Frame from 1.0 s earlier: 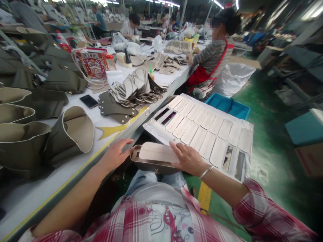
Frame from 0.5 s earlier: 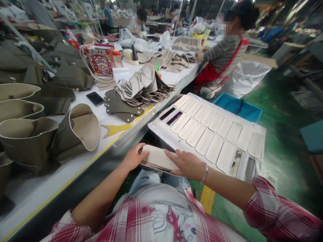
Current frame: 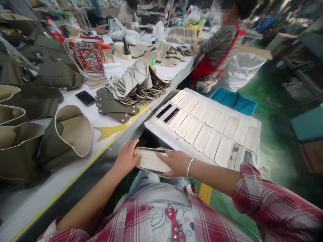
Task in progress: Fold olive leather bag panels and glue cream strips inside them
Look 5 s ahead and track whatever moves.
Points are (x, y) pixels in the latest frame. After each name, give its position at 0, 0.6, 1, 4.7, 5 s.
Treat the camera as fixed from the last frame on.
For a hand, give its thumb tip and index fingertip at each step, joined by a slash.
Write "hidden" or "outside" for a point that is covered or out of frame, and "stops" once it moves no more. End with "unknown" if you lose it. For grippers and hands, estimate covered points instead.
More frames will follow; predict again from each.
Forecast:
cream oblong strip: (153, 161) (163, 162) (165, 160) (160, 162) (162, 160)
olive leather bag shell: (153, 171) (163, 168) (164, 166) (161, 170) (162, 169)
left hand: (140, 155)/(142, 143) (171, 185)/(181, 164) (171, 181)/(182, 166) (141, 154)/(136, 160) (141, 154)/(133, 161)
right hand: (164, 175)/(156, 153) (197, 166)/(191, 156) (195, 164)/(187, 159) unknown

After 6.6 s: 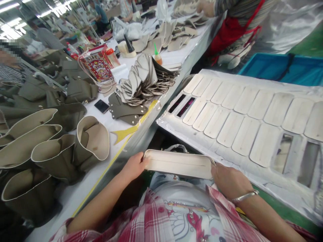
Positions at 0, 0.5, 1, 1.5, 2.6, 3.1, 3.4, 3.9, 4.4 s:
olive leather bag shell: (177, 173) (178, 174) (178, 172) (178, 172) (178, 172) (179, 172) (179, 173) (177, 169) (175, 159)
left hand: (148, 157)/(144, 163) (146, 160)/(142, 164) (147, 158)/(143, 163) (142, 154)/(143, 161) (146, 157)/(143, 163) (147, 156)/(144, 162) (146, 153)/(145, 162) (149, 154)/(142, 160) (178, 173)/(184, 168)
right hand: (216, 174)/(214, 174) (217, 174)/(215, 174) (215, 172)/(214, 173) (214, 171)/(215, 173) (214, 172)/(216, 175) (216, 173)/(215, 174) (217, 172)/(216, 174) (213, 171)/(214, 173) (215, 166)/(219, 175)

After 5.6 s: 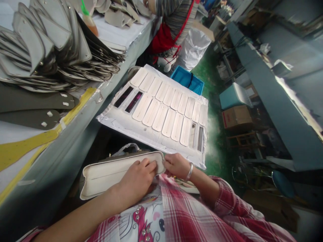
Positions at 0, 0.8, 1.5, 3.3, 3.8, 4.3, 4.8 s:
cream oblong strip: (123, 172) (123, 173) (129, 175) hidden hidden (126, 177) (123, 178)
olive leather bag shell: (123, 161) (124, 158) (130, 186) hidden hidden (122, 166) (120, 167)
left hand: (156, 185)/(156, 172) (156, 182)/(158, 168) (77, 183)/(69, 189) unknown

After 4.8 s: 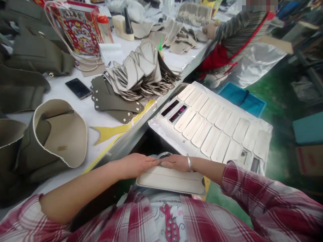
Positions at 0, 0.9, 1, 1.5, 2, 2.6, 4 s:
olive leather bag shell: (169, 169) (173, 166) (176, 169) (177, 190) (176, 189) (171, 184) (170, 185)
left hand: (147, 167)/(161, 164) (150, 170)/(156, 167) (162, 175)/(163, 170) (193, 199)/(189, 198) (193, 194)/(189, 194) (188, 188)/(186, 183) (147, 180)/(146, 182)
right hand: (162, 165)/(154, 165) (188, 170)/(179, 166) (191, 170)/(182, 165) (205, 201)/(202, 200) (204, 197)/(204, 196) (193, 186)/(189, 202) (163, 180)/(156, 195)

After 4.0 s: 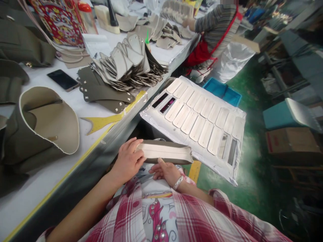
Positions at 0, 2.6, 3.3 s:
cream oblong strip: (163, 152) (148, 166) (175, 153)
olive leather bag shell: (164, 159) (150, 177) (174, 163)
flat yellow forked tool: (102, 122) (179, 170) (192, 157)
left hand: (144, 156)/(143, 159) (153, 185)/(147, 165) (179, 155)/(181, 143)
right hand: (158, 158)/(152, 170) (180, 170)/(174, 169) (198, 150)/(196, 152)

